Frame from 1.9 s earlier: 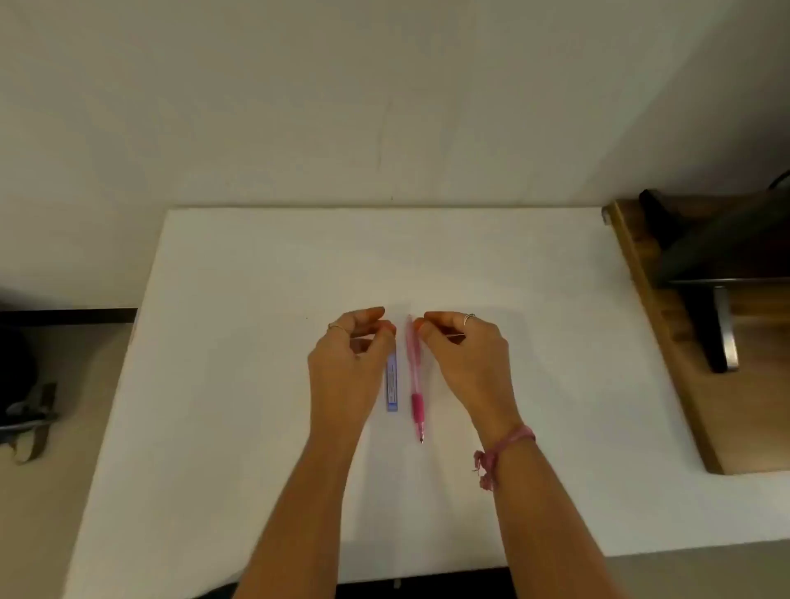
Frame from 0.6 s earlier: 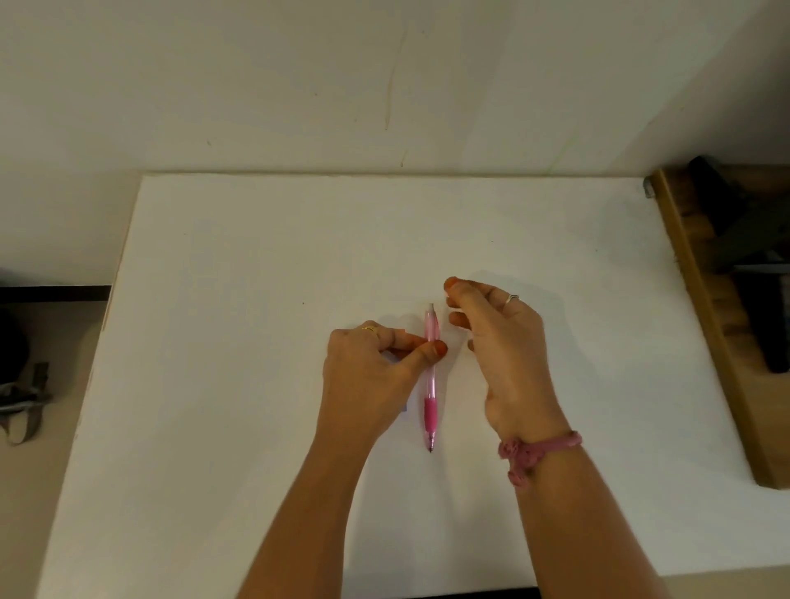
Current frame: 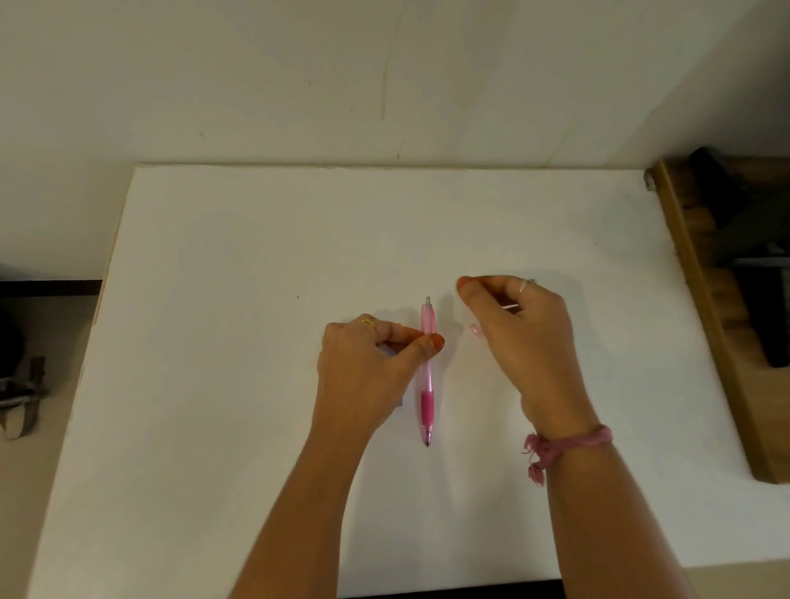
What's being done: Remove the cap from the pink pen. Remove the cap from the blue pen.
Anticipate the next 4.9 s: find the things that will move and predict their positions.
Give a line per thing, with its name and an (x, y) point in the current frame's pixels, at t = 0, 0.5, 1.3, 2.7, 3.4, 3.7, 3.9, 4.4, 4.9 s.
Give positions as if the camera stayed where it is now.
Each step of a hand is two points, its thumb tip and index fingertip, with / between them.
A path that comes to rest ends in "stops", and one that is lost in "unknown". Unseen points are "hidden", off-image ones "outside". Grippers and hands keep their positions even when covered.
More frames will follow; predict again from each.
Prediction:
blue lead case: (399, 400) (399, 400) (399, 400) (395, 353) (352, 306) (366, 304) (364, 305) (366, 305) (393, 321)
orange lead case cap: hidden hidden hidden (402, 330) hidden hidden hidden (387, 385) (387, 385)
small pencil eraser plug: (427, 300) hidden hidden hidden (479, 344) stops
left hand: (441, 332)/(426, 336) (441, 334)/(427, 332) (434, 322)/(419, 330) (406, 347)/(390, 351) (363, 307)/(361, 292) (374, 304)/(374, 288) (375, 305)/(375, 289) (377, 307)/(376, 289) (399, 329)/(405, 309)
right hand: (465, 277)/(464, 282) (439, 276)/(426, 269) (468, 330)/(491, 329) (430, 316)/(427, 310) (369, 376)/(367, 375) (379, 382)/(381, 384) (377, 372)/(382, 388) (432, 303)/(416, 301) (435, 312)/(413, 307)

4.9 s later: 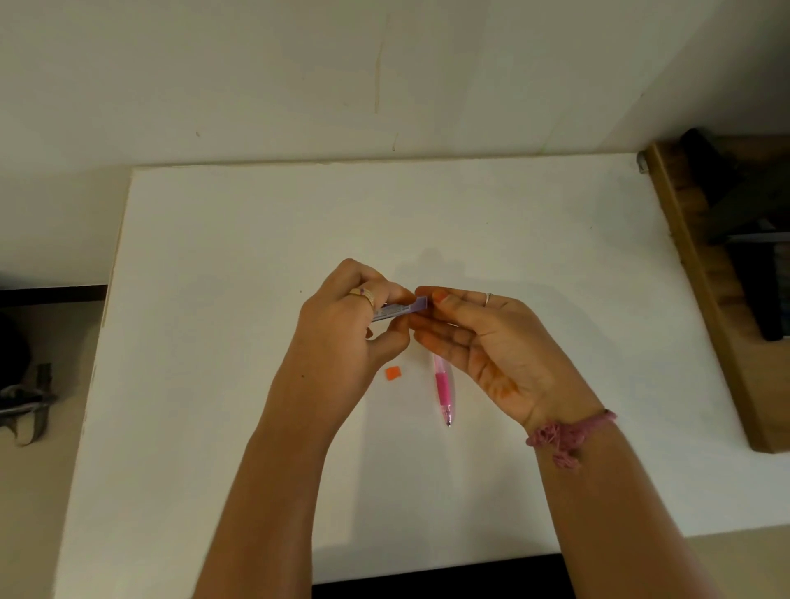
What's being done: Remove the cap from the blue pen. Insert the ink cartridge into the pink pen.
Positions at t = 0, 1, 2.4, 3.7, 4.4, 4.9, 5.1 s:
pink mechanical pencil: (441, 366) (441, 366) (441, 366) (441, 366) (441, 366) (466, 316) (466, 315)
blue lead case: (397, 310) (399, 309) (425, 309) (376, 325) (386, 314) stops
thin pencil lead: hidden hidden hidden (469, 286) (479, 279) (509, 242) (505, 243)
left hand: (403, 318)/(409, 298) (405, 312)/(407, 295) (417, 318)/(424, 290) (388, 322)/(364, 304) (462, 328)/(429, 337) (475, 324)/(464, 315) (476, 325)/(465, 313)
right hand: (438, 301)/(416, 296) (442, 299)/(430, 282) (454, 299)/(447, 282) (486, 259)/(500, 246) (494, 252)/(509, 241) (533, 212)/(553, 196) (529, 206)/(546, 191)

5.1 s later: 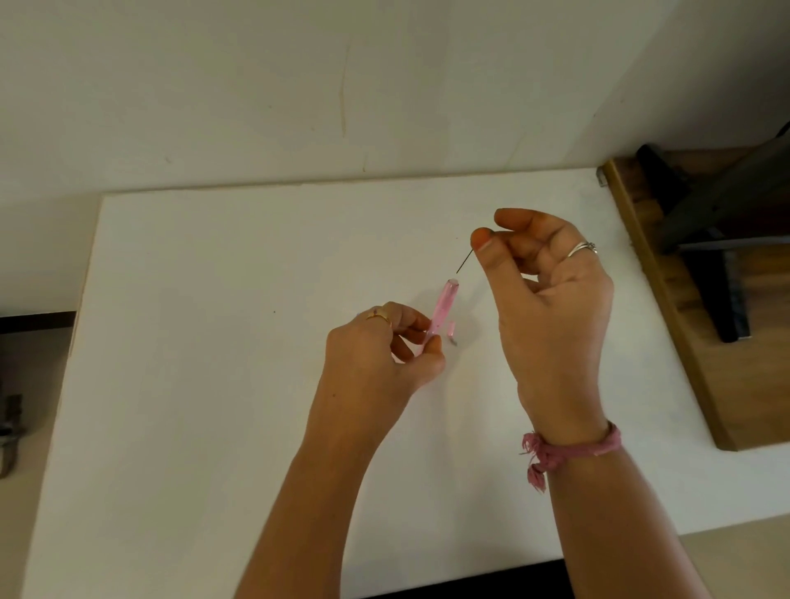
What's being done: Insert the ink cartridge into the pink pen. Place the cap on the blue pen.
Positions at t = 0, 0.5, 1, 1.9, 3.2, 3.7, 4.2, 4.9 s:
pink mechanical pencil: (436, 330) (431, 326) (428, 327) (412, 329) (422, 369) stops
orange lead case cap: (370, 390) (370, 390) (370, 390) (370, 390) (370, 390) (369, 390) (410, 293) (400, 292)
left hand: (447, 339)/(435, 328) (441, 333)/(429, 325) (438, 333)/(428, 325) (426, 324)/(411, 316) (277, 286)/(281, 281) (350, 309)/(323, 294) (379, 321)/(367, 295) (375, 318)/(366, 292)
right hand: (486, 223)/(502, 209) (479, 227)/(494, 211) (469, 232)/(482, 219) (405, 300)/(416, 295) (359, 383)/(359, 358) (361, 389)/(363, 378) (417, 294)/(414, 281) (408, 292)/(402, 279)

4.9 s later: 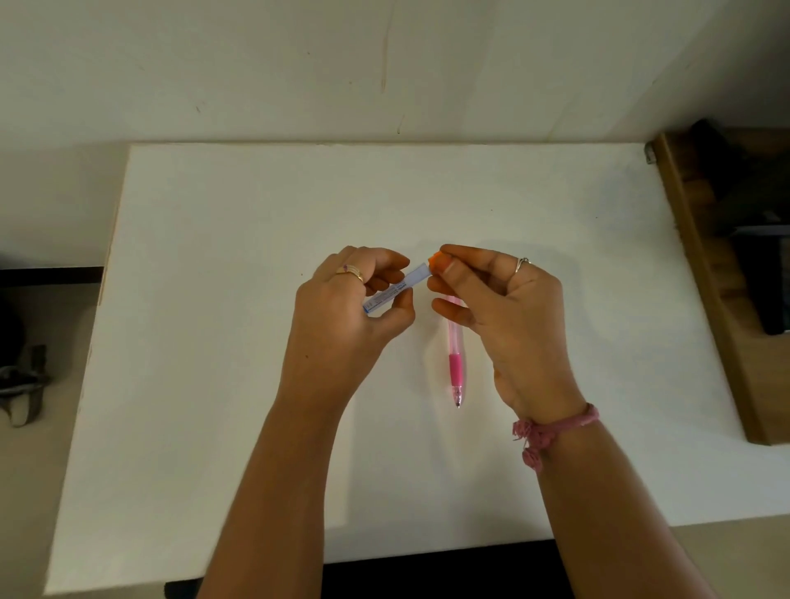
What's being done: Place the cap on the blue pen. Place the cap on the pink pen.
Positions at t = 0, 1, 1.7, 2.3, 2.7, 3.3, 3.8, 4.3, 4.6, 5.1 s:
pink mechanical pencil: (456, 341) (456, 341) (456, 341) (456, 339) (473, 299) (493, 287) (492, 295) (482, 304) (471, 306) (459, 303)
blue lead case: (396, 289) (386, 290) (390, 322) stops
orange lead case cap: (436, 262) (395, 265) (391, 301) (391, 301) hidden hidden hidden hidden hidden hidden
small pencil eraser plug: (482, 315) (482, 315) (482, 315) hidden hidden (535, 221) (530, 228) (515, 238) (501, 241) (488, 237)
left hand: (409, 287)/(402, 260) (392, 285)/(376, 266) (408, 313)/(368, 298) (475, 325)/(439, 304) (479, 305)/(470, 288) (485, 300)/(499, 275) (478, 303)/(493, 280) (468, 310)/(483, 290) (465, 308)/(476, 291) (455, 304)/(462, 286)
right hand: (446, 261)/(440, 247) (485, 251)/(471, 225) (507, 274)/(503, 275) (472, 311)/(486, 314) (479, 314)/(487, 319) (539, 220)/(532, 218) (538, 225)/(520, 221) (524, 234)/(509, 234) (507, 239)/(495, 242) (480, 276)/(489, 286)

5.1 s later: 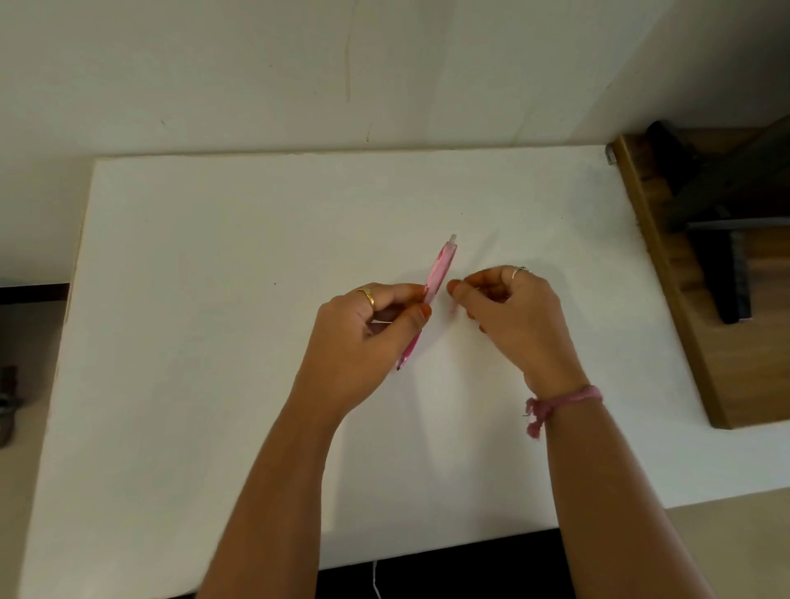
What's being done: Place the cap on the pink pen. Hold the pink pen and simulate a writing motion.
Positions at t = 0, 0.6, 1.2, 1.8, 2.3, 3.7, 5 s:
pink mechanical pencil: (426, 304) (425, 302) (431, 302) (432, 304) (432, 306) (471, 238) (511, 265)
small pink pencil cap: (454, 300) (474, 266) (482, 244) (482, 238) (474, 238) (504, 165) (573, 213)
small pencil eraser plug: (453, 238) (449, 233) (476, 241) hidden hidden hidden hidden
left hand: (424, 304)/(431, 286) (421, 303)/(428, 283) (426, 302)/(444, 286) (425, 305)/(443, 290) (426, 304)/(447, 291) (370, 255)/(381, 255) (316, 252)/(324, 255)
right hand: (451, 277)/(461, 285) (475, 260)/(473, 251) (490, 243)/(488, 208) (493, 236)/(496, 204) (483, 236)/(474, 216) (481, 222)/(454, 202) (569, 203)/(527, 287)

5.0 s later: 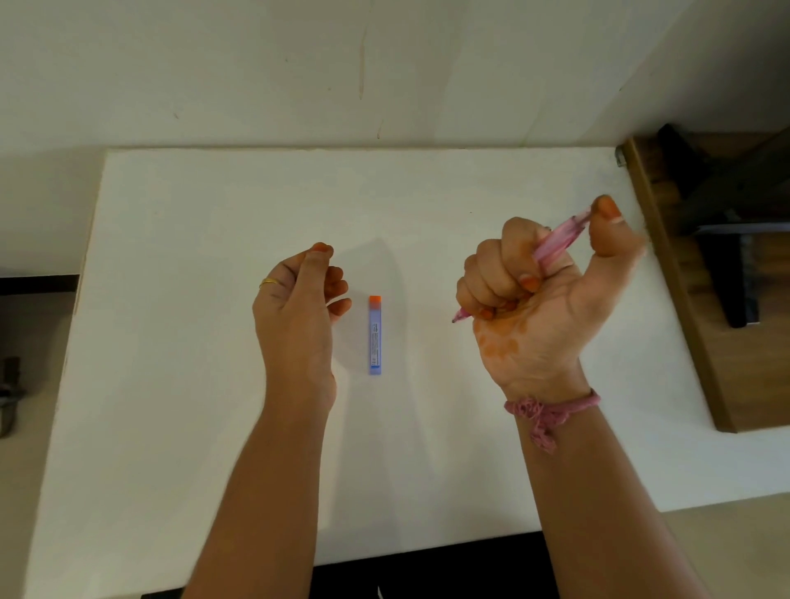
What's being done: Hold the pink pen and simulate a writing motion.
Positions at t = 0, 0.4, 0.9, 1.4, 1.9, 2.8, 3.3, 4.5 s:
small pink pencil cap: (590, 214) (587, 216) (595, 210) (589, 214) (585, 204) (599, 221) (608, 214) (598, 217)
right hand: (584, 203)/(540, 286) (589, 211)/(540, 283) (593, 209)/(541, 280) (586, 206)/(546, 280) (588, 199)/(530, 262) (596, 213)/(547, 286) (610, 210)/(552, 282) (601, 215)/(548, 286)

